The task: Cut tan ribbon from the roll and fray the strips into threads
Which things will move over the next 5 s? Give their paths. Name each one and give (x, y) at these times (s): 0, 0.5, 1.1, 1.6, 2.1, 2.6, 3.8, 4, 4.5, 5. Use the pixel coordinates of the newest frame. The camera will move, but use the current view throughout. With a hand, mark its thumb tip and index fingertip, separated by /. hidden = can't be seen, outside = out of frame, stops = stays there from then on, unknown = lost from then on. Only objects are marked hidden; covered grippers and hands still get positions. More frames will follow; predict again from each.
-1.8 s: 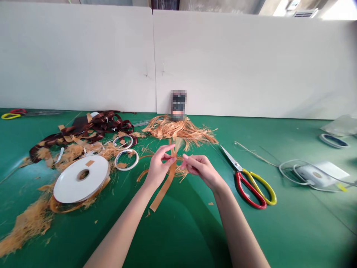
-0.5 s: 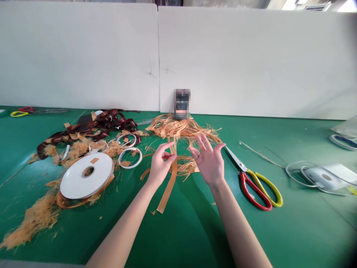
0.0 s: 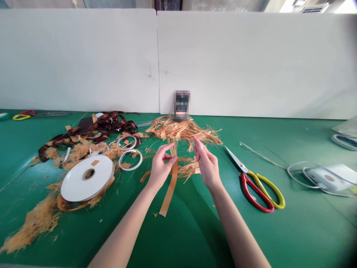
left hand: (176, 157)/(175, 145) (176, 156)/(172, 142) (175, 159)/(179, 154) (177, 160)/(179, 148) (179, 162)/(181, 149) (181, 163)/(180, 149) (182, 163)/(180, 148) (181, 163)/(180, 147) (181, 162)/(177, 145) (182, 164)/(180, 147)
right hand: (200, 145)/(199, 161) (184, 155)/(182, 162) (195, 147)/(189, 149) (193, 155)/(196, 137) (209, 141)/(202, 155) (191, 156)/(190, 137) (190, 154)/(191, 138) (179, 163)/(181, 162) (187, 153)/(187, 160) (191, 158)/(194, 138)

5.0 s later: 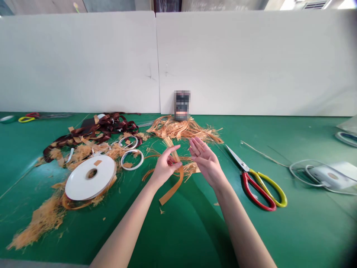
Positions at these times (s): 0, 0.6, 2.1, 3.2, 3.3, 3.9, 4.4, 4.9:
tan ribbon strip with frayed end: (180, 167) (180, 167) (178, 164) (179, 164) (179, 164) (177, 169) (176, 170) (174, 171)
left hand: (183, 163)/(181, 146) (182, 163)/(178, 145) (181, 161)/(173, 142) (182, 161)/(174, 143) (182, 161)/(174, 142) (181, 165)/(180, 148) (183, 171)/(176, 138) (180, 174)/(173, 142)
right hand: (192, 157)/(194, 137) (196, 150)/(191, 153) (212, 140)/(197, 151) (190, 150)/(182, 152) (187, 152)/(187, 164) (191, 155)/(203, 167) (204, 146)/(190, 169) (198, 153)/(188, 146)

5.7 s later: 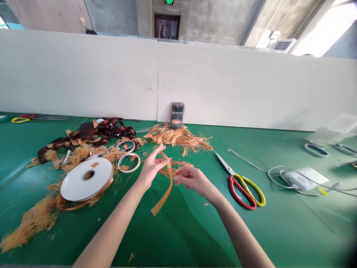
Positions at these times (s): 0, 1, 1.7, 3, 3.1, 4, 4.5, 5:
tan ribbon strip with frayed end: (170, 168) (168, 165) (156, 160) (177, 166) (179, 159) (186, 152) (188, 156) (185, 154)
left hand: (170, 159)/(165, 144) (170, 161)/(162, 146) (155, 152)/(148, 139) (181, 158)/(183, 150) (181, 152)/(182, 146) (193, 151)/(188, 139) (192, 156)/(188, 141) (192, 157)/(189, 143)
right hand: (174, 176)/(176, 176) (187, 161)/(186, 170) (202, 175)/(209, 180) (175, 161)/(191, 162) (177, 158)/(193, 158) (201, 133)/(208, 139) (192, 156)/(197, 152) (199, 148)/(185, 136)

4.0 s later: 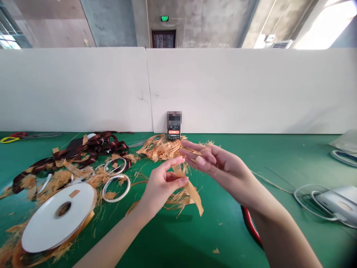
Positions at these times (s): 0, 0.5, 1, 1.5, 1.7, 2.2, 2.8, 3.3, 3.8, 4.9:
tan ribbon strip with frayed end: (182, 179) (184, 185) (180, 182) (173, 179) (174, 181) (174, 181) (173, 180) (161, 165) (167, 174) (168, 175)
left hand: (190, 178)/(184, 159) (190, 186)/(184, 162) (189, 188)/(185, 165) (177, 177)/(174, 155) (179, 183)/(179, 160) (178, 182)/(177, 158) (176, 176)/(173, 155) (177, 174)/(164, 144) (168, 168)/(165, 145) (170, 173)/(168, 151)
right hand: (196, 159)/(208, 168) (188, 188)/(196, 178) (196, 182)/(173, 165) (190, 176)/(181, 179) (204, 168)/(186, 140) (191, 180)/(172, 166) (192, 149)/(191, 173) (175, 179)/(168, 171) (177, 186)/(183, 197) (182, 172)/(178, 176)

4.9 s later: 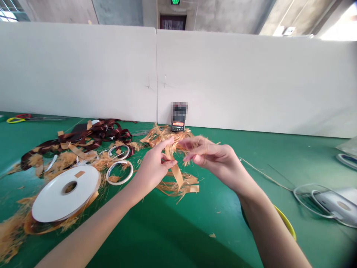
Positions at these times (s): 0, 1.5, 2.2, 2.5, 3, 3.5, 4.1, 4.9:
tan ribbon strip with frayed end: (172, 162) (173, 165) (174, 166) (174, 166) (173, 165) (173, 165) (175, 166) (175, 174)
left hand: (175, 161)/(174, 140) (177, 162)/(174, 140) (179, 166)/(173, 138) (177, 168)/(173, 140) (175, 165)/(172, 138) (178, 167)/(174, 139) (179, 169)/(176, 140) (180, 182)/(176, 152)
right hand: (191, 157)/(185, 161) (209, 134)/(189, 146) (191, 153)/(179, 152) (182, 158)/(182, 166) (178, 173)/(185, 177) (177, 169)/(178, 163) (181, 159)/(181, 165) (179, 168)/(183, 175)

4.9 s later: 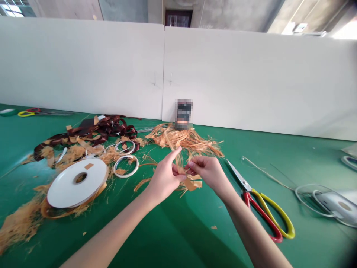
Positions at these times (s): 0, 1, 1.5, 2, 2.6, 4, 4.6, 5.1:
tan ribbon strip with frayed end: (180, 169) (173, 178) (175, 182) stops
left hand: (185, 177)/(181, 148) (181, 182)/(171, 155) (182, 183)/(172, 158) (180, 180)/(171, 154) (183, 186)/(176, 158) (179, 180)/(171, 154) (181, 183)/(174, 157) (179, 178)/(172, 154)
right hand: (185, 163)/(188, 169) (176, 181)/(179, 183) (197, 173)/(193, 183) (179, 183)/(181, 194) (206, 168)/(200, 175) (178, 187)/(177, 185) (200, 174)/(201, 181) (183, 181)/(184, 185)

